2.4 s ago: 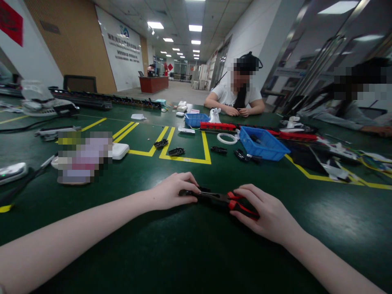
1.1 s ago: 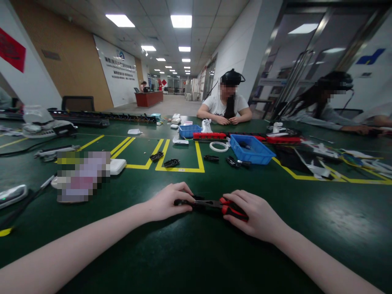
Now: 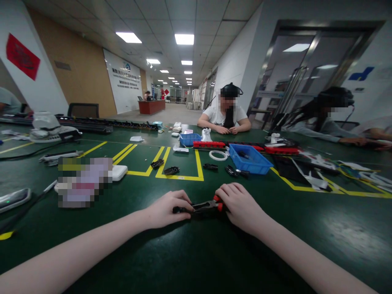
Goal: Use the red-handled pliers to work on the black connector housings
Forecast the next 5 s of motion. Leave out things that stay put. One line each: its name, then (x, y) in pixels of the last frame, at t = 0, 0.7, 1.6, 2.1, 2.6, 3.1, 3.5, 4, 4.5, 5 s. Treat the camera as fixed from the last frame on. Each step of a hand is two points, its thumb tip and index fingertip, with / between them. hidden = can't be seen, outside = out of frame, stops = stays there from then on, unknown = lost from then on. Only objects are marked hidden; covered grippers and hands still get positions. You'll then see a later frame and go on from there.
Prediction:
red-handled pliers: (216, 204) (209, 200) (207, 207) (207, 205) (207, 209) (208, 207) (208, 207) stops
left hand: (189, 217)/(196, 213) (189, 217)/(196, 213) (189, 220)/(194, 218) (189, 219)/(195, 217) (189, 222)/(196, 221) (188, 219)/(194, 217) (189, 220)/(194, 218) (188, 215)/(193, 213) stops
right hand: (227, 206)/(216, 197) (217, 197)/(208, 194) (203, 213)/(208, 202) (206, 202)/(210, 203) (208, 199)/(211, 206) (209, 198)/(212, 205) (209, 198)/(211, 204) (210, 196)/(212, 204) stops

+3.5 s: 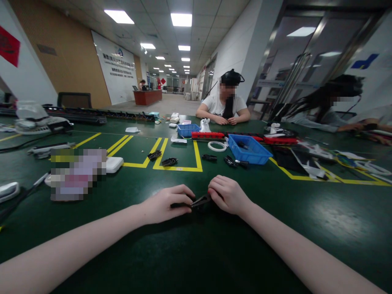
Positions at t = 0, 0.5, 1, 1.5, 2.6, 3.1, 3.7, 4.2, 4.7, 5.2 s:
black connector housing: (185, 205) (185, 202) (185, 204) (184, 203) (186, 200) (185, 196) stops
left hand: (188, 210)/(194, 208) (188, 206)/(193, 204) (188, 209)/(191, 205) (188, 206)/(191, 203) (187, 204)/(189, 203) stops

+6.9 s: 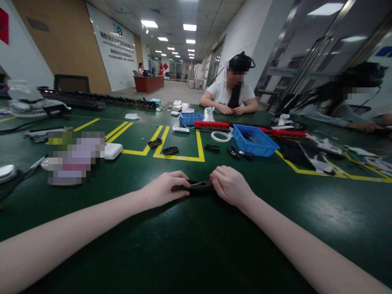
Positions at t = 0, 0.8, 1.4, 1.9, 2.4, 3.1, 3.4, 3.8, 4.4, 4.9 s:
right hand: (211, 175)/(212, 182) (213, 174)/(215, 181) (211, 174)/(213, 180) (212, 174)/(213, 181) (213, 173)/(214, 181) (212, 174)/(214, 181) (211, 174)/(214, 182) (212, 174)/(214, 181) (202, 186)/(212, 182) (204, 180)/(213, 183)

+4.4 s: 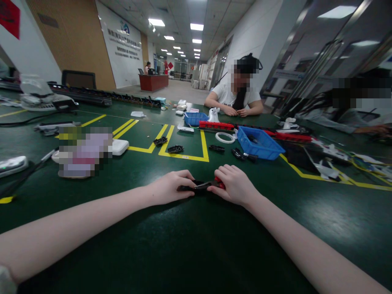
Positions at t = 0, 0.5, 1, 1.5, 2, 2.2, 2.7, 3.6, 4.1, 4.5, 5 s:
right hand: (206, 186)/(217, 182) (209, 180)/(218, 183) (209, 183)/(217, 186) (210, 182)/(219, 185) (210, 182)/(218, 185) (212, 180)/(218, 184) (218, 175)/(221, 180) stops

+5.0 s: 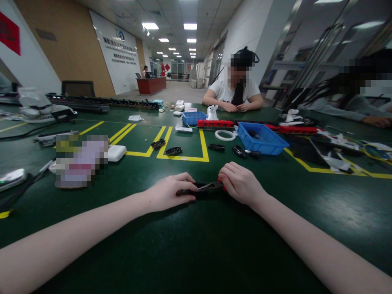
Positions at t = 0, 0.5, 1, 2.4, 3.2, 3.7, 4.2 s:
right hand: (220, 174)/(221, 181) (218, 176)/(220, 182) (217, 175)/(220, 182) (219, 176)/(221, 182) (221, 172)/(224, 181) (220, 177)/(221, 180) (216, 184)/(221, 183)

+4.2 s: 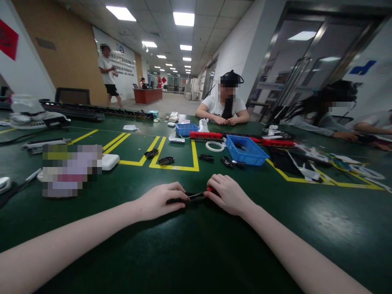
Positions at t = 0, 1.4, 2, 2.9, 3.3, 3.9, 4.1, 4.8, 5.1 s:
right hand: (204, 192)/(209, 191) (207, 185)/(210, 190) (208, 183)/(211, 190) (208, 184)/(210, 190) (208, 184)/(211, 189) (207, 185)/(209, 191) (208, 184)/(210, 190) (205, 187)/(208, 193) (207, 184)/(210, 190)

